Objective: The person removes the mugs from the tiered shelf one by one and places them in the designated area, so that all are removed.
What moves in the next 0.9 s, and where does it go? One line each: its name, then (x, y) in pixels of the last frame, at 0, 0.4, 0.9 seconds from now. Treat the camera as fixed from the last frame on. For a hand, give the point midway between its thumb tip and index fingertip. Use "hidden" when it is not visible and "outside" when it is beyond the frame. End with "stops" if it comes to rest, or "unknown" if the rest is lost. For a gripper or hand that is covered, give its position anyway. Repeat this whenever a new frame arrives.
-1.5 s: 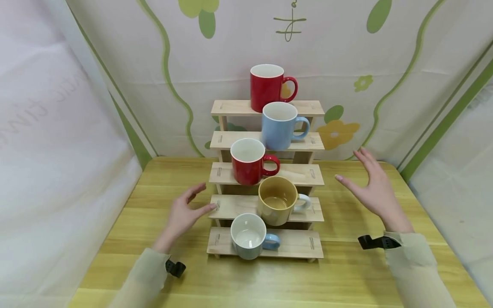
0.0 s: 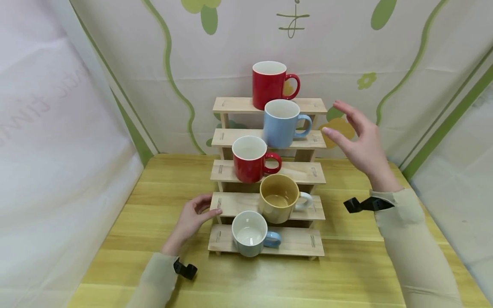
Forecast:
right hand: (332, 117) (327, 89) (310, 70)

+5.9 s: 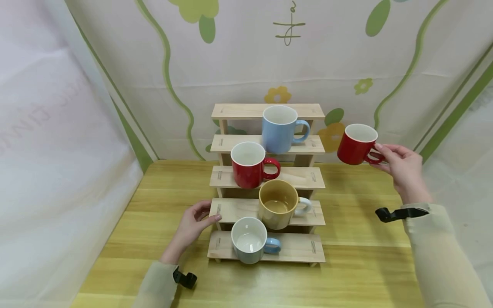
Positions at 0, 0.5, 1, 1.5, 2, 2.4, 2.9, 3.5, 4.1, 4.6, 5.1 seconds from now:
red mug: (357, 144) (348, 162) (340, 171) (336, 175) (333, 171) stops
right hand: (381, 146) (368, 164) (359, 176) (353, 178) (346, 176) (341, 174) (338, 177) (349, 165) (350, 144) (323, 135) (310, 125)

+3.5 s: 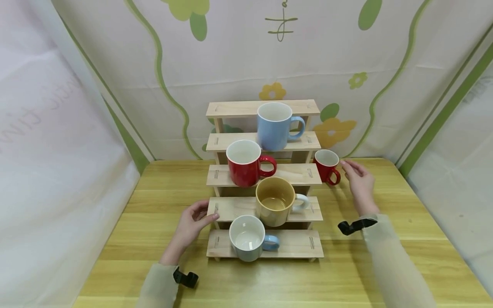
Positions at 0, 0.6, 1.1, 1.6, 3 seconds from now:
right hand: (346, 160) (346, 139) (318, 131) (305, 121) (293, 117)

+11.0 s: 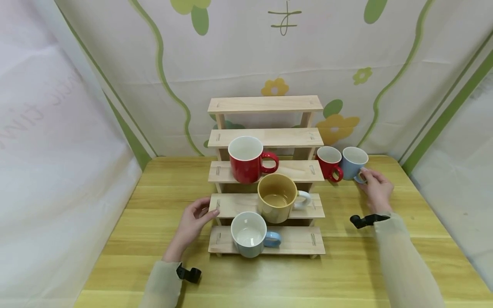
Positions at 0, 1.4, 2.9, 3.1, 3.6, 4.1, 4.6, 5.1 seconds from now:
right hand: (366, 170) (374, 135) (280, 157) (277, 157) (271, 158) stops

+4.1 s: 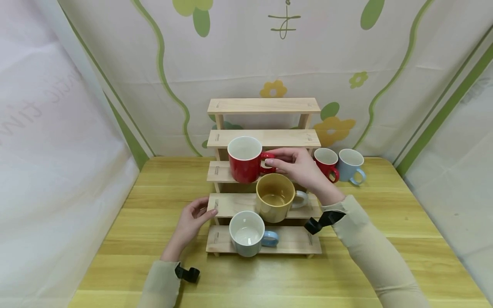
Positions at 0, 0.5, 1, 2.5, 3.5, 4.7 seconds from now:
red mug: (245, 159) (245, 159) (245, 159) (254, 155) (277, 148) (327, 149)
right hand: (266, 159) (266, 158) (266, 158) (277, 154) (302, 149) (357, 155)

